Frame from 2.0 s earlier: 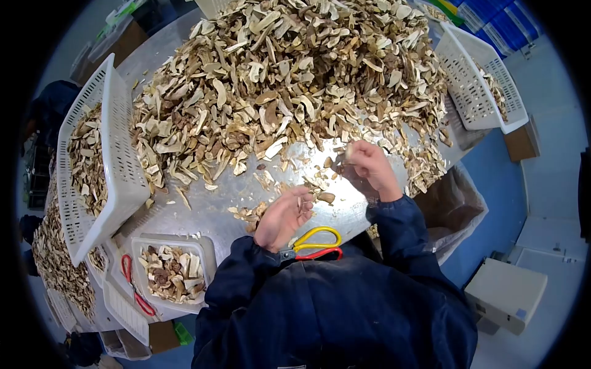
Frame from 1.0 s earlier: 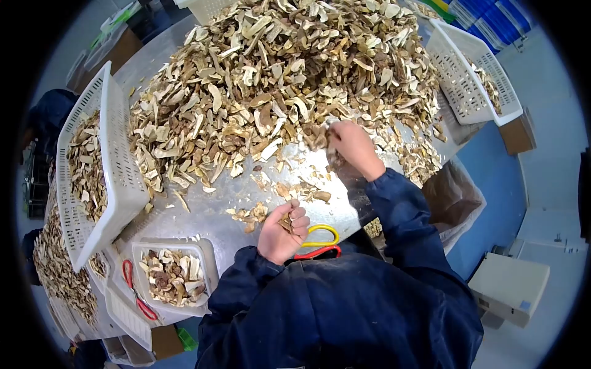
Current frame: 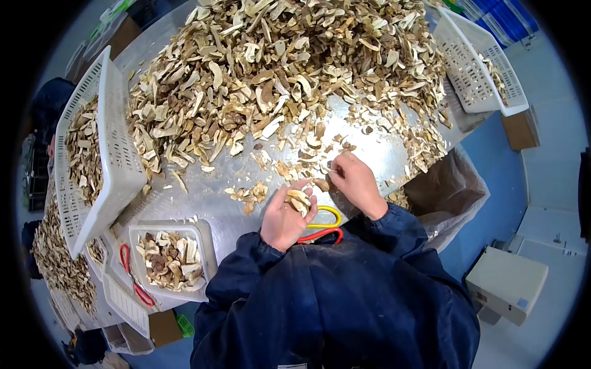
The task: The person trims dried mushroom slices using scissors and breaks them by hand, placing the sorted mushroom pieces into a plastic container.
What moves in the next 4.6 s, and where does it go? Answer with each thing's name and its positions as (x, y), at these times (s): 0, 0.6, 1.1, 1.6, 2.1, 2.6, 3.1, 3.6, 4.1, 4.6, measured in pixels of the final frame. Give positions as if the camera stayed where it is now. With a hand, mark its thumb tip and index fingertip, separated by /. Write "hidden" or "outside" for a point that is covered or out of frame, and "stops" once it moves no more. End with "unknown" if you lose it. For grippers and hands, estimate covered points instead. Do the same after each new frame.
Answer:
handful of dried mushroom slices: (297, 201) (297, 209) (293, 213) (294, 205) (294, 210) (303, 208) (295, 211) (295, 216) (292, 220) (296, 215)
small pale mushroom piece: hidden hidden hidden hidden (351, 147) (349, 173) (373, 155) hidden hidden hidden
left hand: (284, 188)/(302, 182) (287, 187)/(299, 187) (284, 190)/(296, 192) (291, 185)/(293, 179) (287, 186)/(294, 189) (296, 186)/(301, 185) (289, 189)/(294, 188) (290, 190)/(297, 190) (287, 198)/(290, 199) (291, 193)/(297, 191)
right hand: (333, 172)/(337, 168) (310, 179)/(311, 177) (325, 137)/(324, 132) (322, 183)/(320, 197) (348, 153)/(358, 155) (354, 171)/(347, 177) (375, 159)/(377, 165) (335, 159)/(340, 162) (317, 122)/(312, 117) (333, 139)/(333, 136)

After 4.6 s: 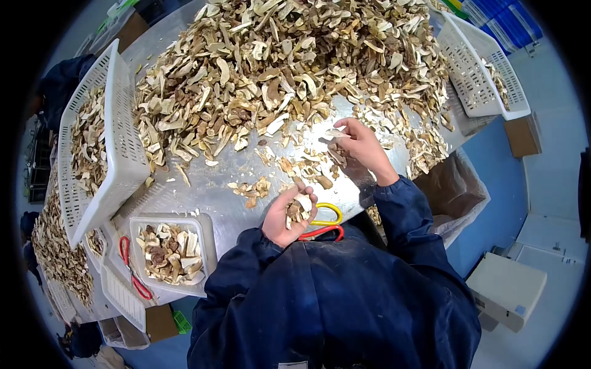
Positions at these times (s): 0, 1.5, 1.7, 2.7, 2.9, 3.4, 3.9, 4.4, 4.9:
handful of dried mushroom slices: (297, 210) (291, 203) (286, 206) (297, 210) (300, 211) (297, 215) stops
left hand: (294, 189)/(299, 187) (282, 183)/(294, 169) (274, 183)/(286, 170) (293, 186)/(306, 175) (292, 189)/(307, 180) (294, 192)/(306, 186) (293, 193)/(303, 188) stops
right hand: (336, 137)/(336, 135) (334, 87)/(320, 72) (334, 116)/(314, 110) (350, 170)/(345, 165) (354, 139)/(353, 134) (352, 136)/(345, 130) (357, 135)/(353, 119) (369, 126)/(361, 133) (329, 156)/(332, 149)

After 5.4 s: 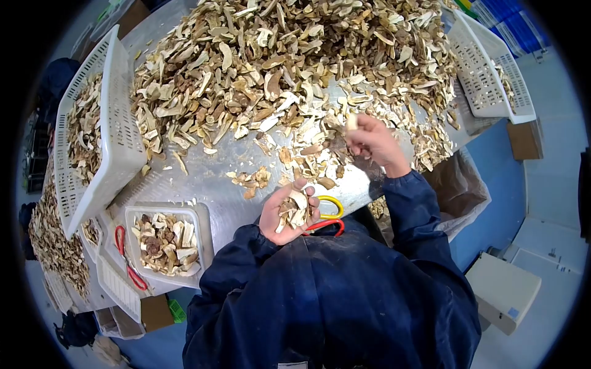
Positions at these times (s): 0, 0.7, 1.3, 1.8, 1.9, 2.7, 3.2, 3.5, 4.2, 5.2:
handful of dried mushroom slices: (294, 209) (304, 201) (306, 210) (306, 210) (306, 209) (289, 205) (295, 206) (278, 214) (278, 215) (298, 213)
long pale mushroom slice: (351, 125) (311, 176) (317, 187) (314, 189) (315, 189) hidden hidden hidden hidden hidden
left hand: (290, 185)/(302, 182) (302, 180)/(311, 169) (311, 191)/(316, 179) (312, 191)/(315, 180) (312, 193)/(315, 182) (283, 184)/(292, 179) (285, 183)/(298, 176) (264, 191)/(276, 186) (266, 195)/(276, 190) (288, 192)/(305, 187)
right hand: (348, 133)/(347, 132) (320, 182)/(318, 167) (325, 184)/(318, 186) (322, 185)/(319, 184) (322, 184)/(320, 186) (352, 144)/(326, 150) (365, 145)/(348, 135) (321, 153)/(313, 145) (321, 156)/(315, 148) (312, 184)/(320, 200)

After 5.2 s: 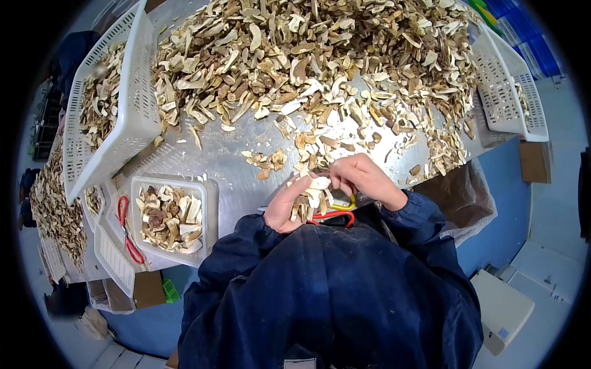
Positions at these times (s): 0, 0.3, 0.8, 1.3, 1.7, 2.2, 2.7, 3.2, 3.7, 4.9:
handful of dried mushroom slices: (311, 199) (307, 200) (184, 209) hidden hidden hidden hidden hidden hidden hidden
small white mushroom slice: hidden hidden hidden hidden hidden (324, 171) (338, 197) (318, 180) hidden hidden
thin brown mushroom slice: hidden hidden hidden hidden hidden hidden hidden (355, 154) (336, 153) (307, 178)
left hand: (304, 176)/(321, 174) (312, 179)/(325, 179) (167, 202)/(183, 185) (127, 222)/(120, 213) (185, 197)/(188, 184) (314, 174)/(316, 170) (334, 197)/(332, 198) (317, 175)/(325, 174) (327, 159)/(333, 149) (306, 192)/(307, 193)
right hand: (330, 170)/(336, 187) (328, 179)/(336, 188) (353, 130)/(358, 148) (361, 122)/(362, 130) (337, 142)/(337, 139) (340, 172)/(336, 175) (343, 201)/(347, 204) (365, 155)/(368, 151) (346, 159)/(340, 162) (310, 175)/(313, 193)

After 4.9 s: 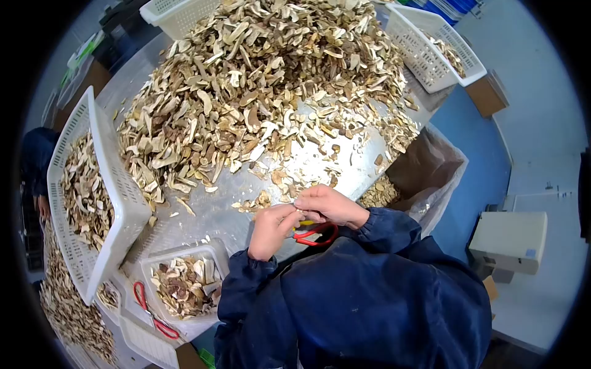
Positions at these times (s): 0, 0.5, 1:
left hand: (298, 216)/(300, 216) (274, 201)/(281, 209) (295, 182)/(310, 185)
right hand: (296, 201)/(304, 214) (352, 129)/(332, 140) (327, 156)/(330, 155)

